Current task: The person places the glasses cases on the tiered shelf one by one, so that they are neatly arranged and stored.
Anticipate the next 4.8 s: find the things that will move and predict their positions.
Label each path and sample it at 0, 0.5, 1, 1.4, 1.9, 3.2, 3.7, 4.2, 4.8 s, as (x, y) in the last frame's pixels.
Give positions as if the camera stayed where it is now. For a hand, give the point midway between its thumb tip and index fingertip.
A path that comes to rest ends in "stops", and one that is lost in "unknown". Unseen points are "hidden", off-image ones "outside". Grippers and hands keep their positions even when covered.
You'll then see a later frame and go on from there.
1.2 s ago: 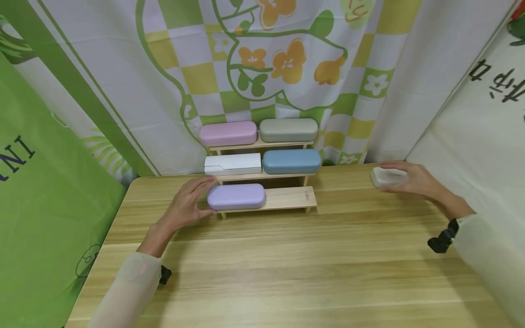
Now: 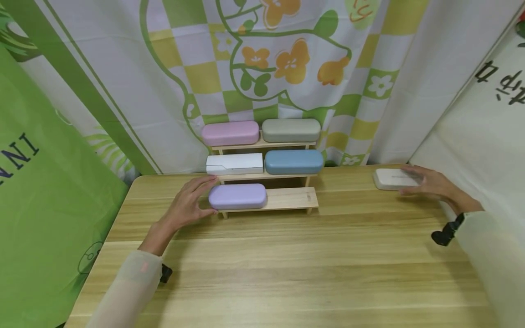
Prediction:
off-white glasses case with printed text: (398, 179) (397, 182) (396, 187) (394, 191) (392, 195) (364, 193) (354, 194) (344, 195) (333, 196)
right hand: (403, 180) (402, 182) (400, 187) (400, 191) (395, 195) (370, 194) (361, 194) (352, 195) (340, 196)

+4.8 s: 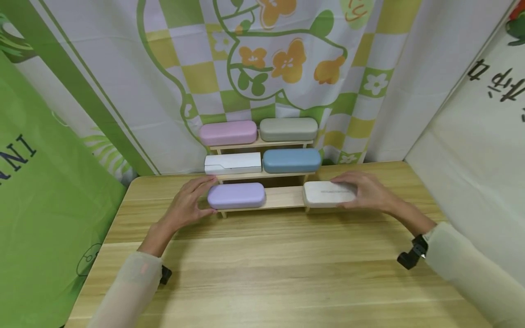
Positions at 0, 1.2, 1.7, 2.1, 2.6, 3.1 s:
off-white glasses case with printed text: (331, 194) (306, 193) (299, 194) (296, 194) (295, 193) (292, 193)
right hand: (338, 193) (315, 192) (308, 194) (306, 195) stops

